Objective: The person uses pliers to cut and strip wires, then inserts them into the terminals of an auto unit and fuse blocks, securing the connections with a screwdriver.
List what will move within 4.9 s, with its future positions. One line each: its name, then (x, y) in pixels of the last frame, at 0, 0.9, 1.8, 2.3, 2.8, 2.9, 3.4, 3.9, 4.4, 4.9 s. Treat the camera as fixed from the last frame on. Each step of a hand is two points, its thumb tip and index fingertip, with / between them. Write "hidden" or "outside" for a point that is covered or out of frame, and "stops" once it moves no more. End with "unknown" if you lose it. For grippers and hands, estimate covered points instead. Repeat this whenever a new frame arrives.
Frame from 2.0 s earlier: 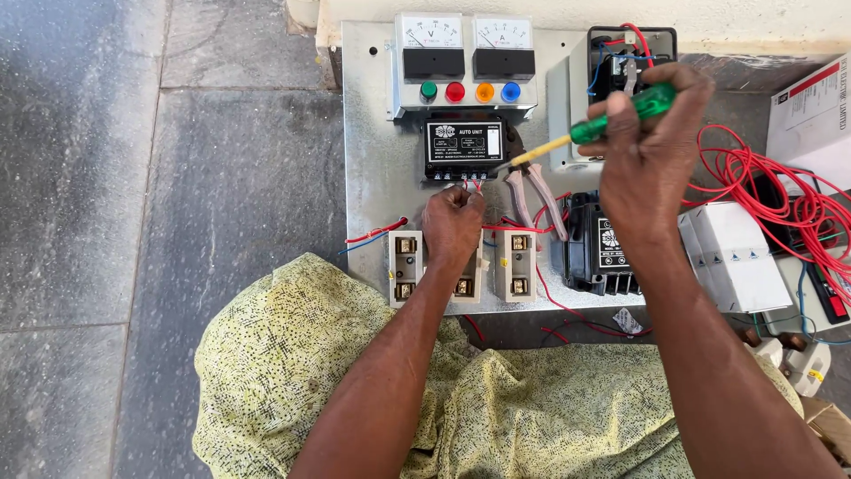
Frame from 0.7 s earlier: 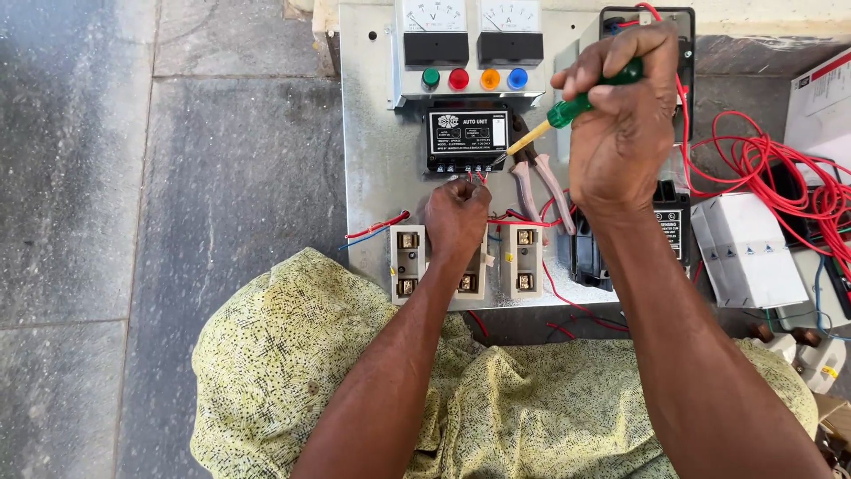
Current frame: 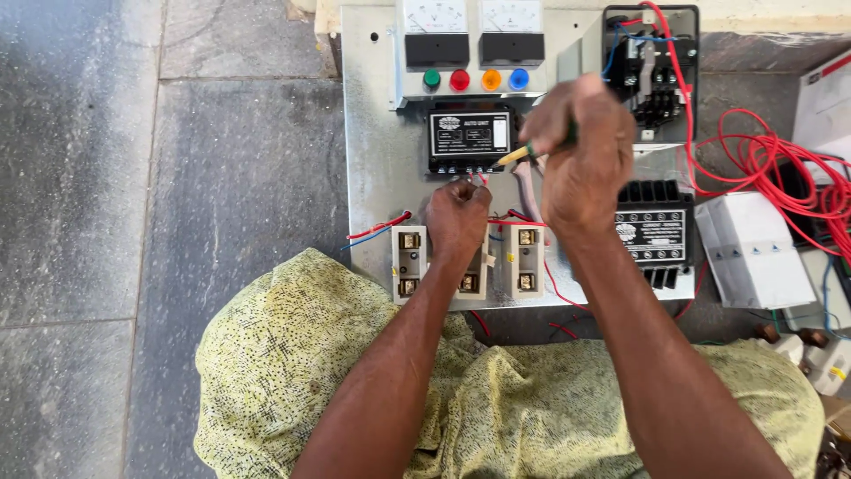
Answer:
left hand: (480, 195)/(481, 208) (480, 191)/(477, 207) (483, 190)/(477, 208) (483, 189)/(481, 206) (484, 188)/(485, 203) (484, 186)/(485, 200) (485, 182)/(485, 191) (489, 180)/(486, 181) (487, 179)/(481, 176) (488, 179)/(485, 186)
right hand: (585, 92)/(559, 143) (536, 150)/(557, 124) (540, 167)/(548, 119) (542, 160)/(559, 127) (532, 157)/(561, 132) (536, 155)/(557, 133) (575, 166)/(554, 127) (576, 157)/(558, 122) (545, 159)/(545, 117) (526, 127)/(542, 93)

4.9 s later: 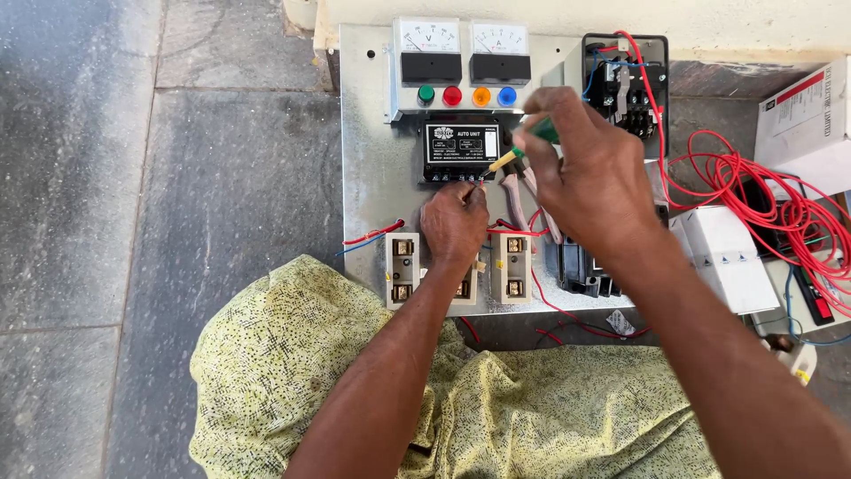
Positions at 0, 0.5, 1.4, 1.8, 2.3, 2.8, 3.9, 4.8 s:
green-handled screwdriver: (520, 150) (528, 143) (528, 153) (524, 160) (519, 166) (517, 170) (551, 303) (551, 303)
left hand: (480, 190)/(476, 197) (479, 190)/(475, 191) (474, 183)/(489, 163) (459, 192)/(492, 152) (455, 201)/(491, 155) (449, 198)/(491, 155) (442, 219)/(443, 213) (454, 226)/(457, 215)
right hand: (519, 139)/(533, 108) (524, 140)/(534, 116) (525, 124)/(526, 160) (573, 96)/(550, 131) (569, 102)/(544, 140) (569, 108)/(551, 139) (533, 221)/(527, 210) (476, 211)/(470, 205)

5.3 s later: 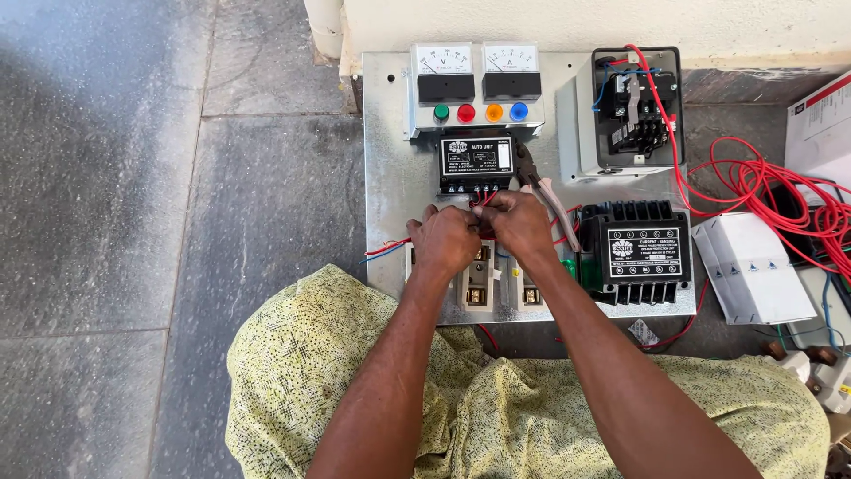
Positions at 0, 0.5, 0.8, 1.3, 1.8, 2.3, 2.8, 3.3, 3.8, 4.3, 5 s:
left hand: (469, 241)/(477, 231) (465, 236)/(484, 226) (475, 229)/(476, 222) (467, 231)/(476, 201) (464, 226)/(473, 201) (475, 222)/(473, 201) (467, 222)/(471, 201) (471, 219)/(469, 201) (464, 222)/(466, 211) (465, 223)/(460, 214) (472, 222)/(472, 208)
right hand: (480, 211)/(483, 215) (487, 219)/(488, 216) (483, 232)/(482, 225) (505, 204)/(501, 200) (501, 198)/(503, 193) (498, 201)/(501, 194) (494, 204)/(499, 192) (492, 206)/(496, 195) (486, 213)/(494, 205) (487, 208)/(502, 198) (484, 219)/(485, 203)

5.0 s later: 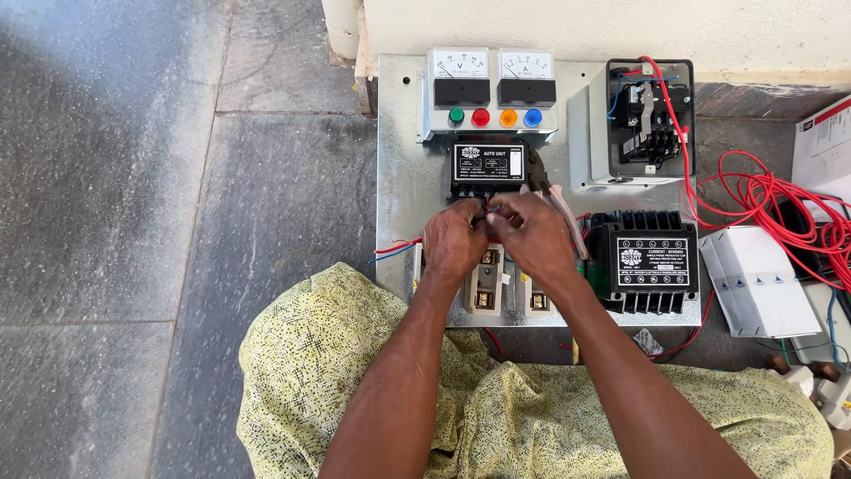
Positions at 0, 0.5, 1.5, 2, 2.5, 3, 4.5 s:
right hand: (495, 219)/(497, 204) (500, 226)/(501, 219) (491, 226)/(493, 220) (493, 230)/(497, 226) (500, 227)/(502, 226) (501, 224)/(498, 227) (500, 220)/(500, 237)

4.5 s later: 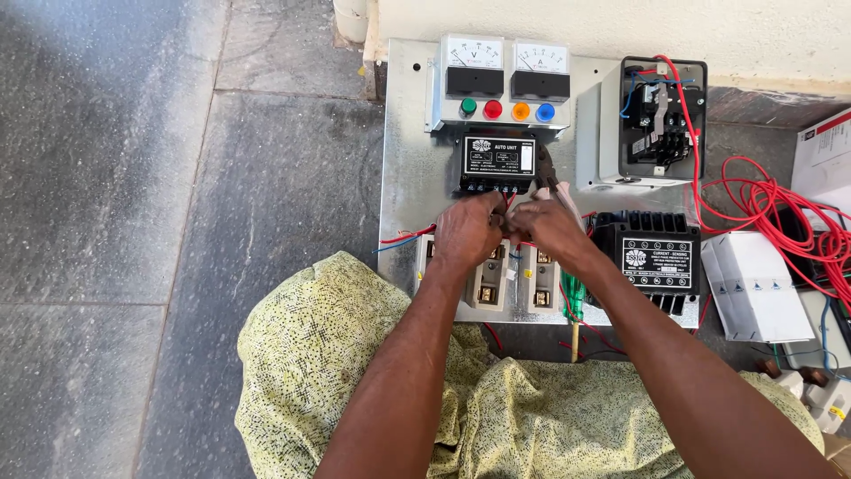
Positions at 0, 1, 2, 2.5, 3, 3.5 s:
pink-handled pliers: (553, 188) (553, 188) (553, 188) (601, 210) (572, 223) (565, 244)
right hand: (511, 214)/(509, 231) (528, 206)/(523, 230) (538, 225)/(576, 202) (597, 231)/(586, 226) (623, 253)/(607, 201) (596, 276)/(595, 267)

